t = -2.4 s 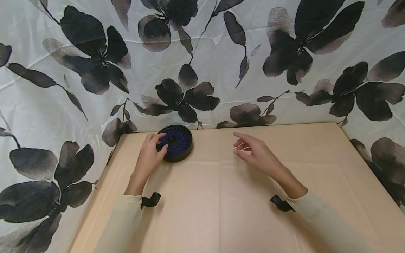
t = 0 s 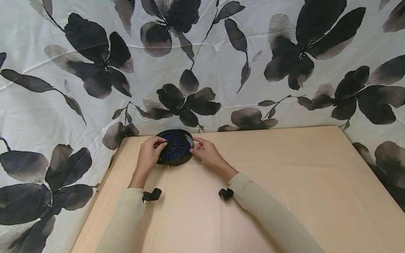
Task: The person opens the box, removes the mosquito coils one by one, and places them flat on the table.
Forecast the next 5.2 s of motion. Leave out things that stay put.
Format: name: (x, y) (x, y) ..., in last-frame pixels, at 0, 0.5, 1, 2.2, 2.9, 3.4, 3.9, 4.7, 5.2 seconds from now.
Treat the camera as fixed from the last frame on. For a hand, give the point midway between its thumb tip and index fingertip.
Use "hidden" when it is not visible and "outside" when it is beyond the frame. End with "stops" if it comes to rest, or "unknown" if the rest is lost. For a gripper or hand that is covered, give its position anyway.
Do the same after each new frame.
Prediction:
black slotted round lid: (171, 146) (169, 148) (166, 150) (147, 158) (138, 167) (140, 172) (136, 173) stops
left hand: (164, 143) (160, 145) (158, 146) (138, 155) (130, 165) (132, 170) (142, 151) (153, 147) (153, 148)

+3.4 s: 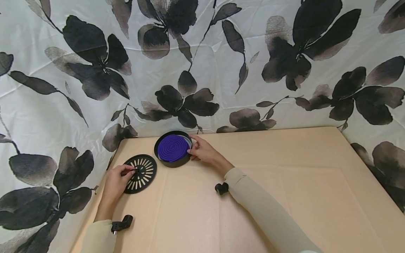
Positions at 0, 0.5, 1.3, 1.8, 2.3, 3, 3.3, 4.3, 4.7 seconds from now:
left hand: (130, 171) (140, 153) (152, 149) (152, 149) (152, 149) stops

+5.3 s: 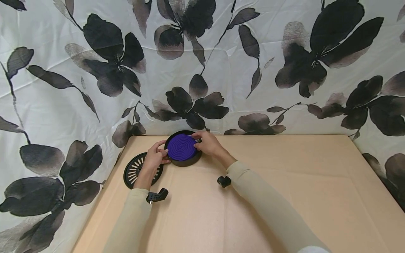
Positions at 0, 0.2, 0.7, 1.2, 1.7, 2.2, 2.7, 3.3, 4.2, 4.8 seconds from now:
purple mosquito coil: (182, 148) (182, 148) (181, 148) (180, 146) (181, 146) (183, 145) (194, 142) (207, 142) (223, 145) (229, 147)
right hand: (191, 141) (190, 141) (190, 139) (187, 139) (188, 140) (193, 140) (204, 138) (216, 138) (233, 142) (238, 143)

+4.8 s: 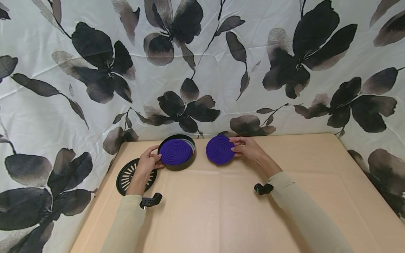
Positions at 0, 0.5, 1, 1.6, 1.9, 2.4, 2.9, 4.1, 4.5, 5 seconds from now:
right hand: (230, 146) (232, 148) (230, 149) (225, 150) (225, 150) (224, 149) (221, 146) (198, 141) (191, 142) (185, 144)

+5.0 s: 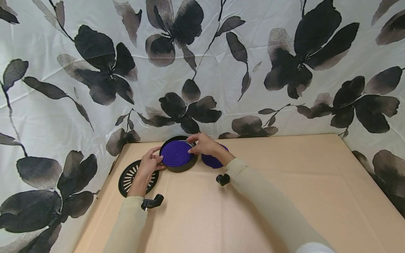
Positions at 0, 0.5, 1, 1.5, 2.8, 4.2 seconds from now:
purple mosquito coil: (177, 153) (176, 154) (176, 153) (175, 151) (186, 145) (221, 149)
right hand: (186, 147) (183, 148) (183, 147) (183, 143) (194, 139) (230, 142)

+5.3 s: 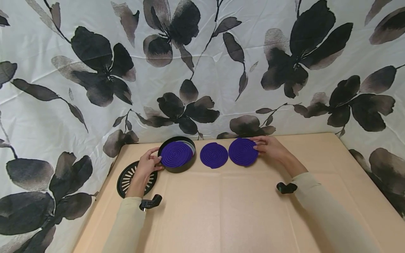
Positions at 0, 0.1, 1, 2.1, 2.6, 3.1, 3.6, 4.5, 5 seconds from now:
right hand: (252, 144) (253, 144) (256, 149) (235, 141) (222, 142) (209, 143) (198, 143) (183, 149) (180, 151)

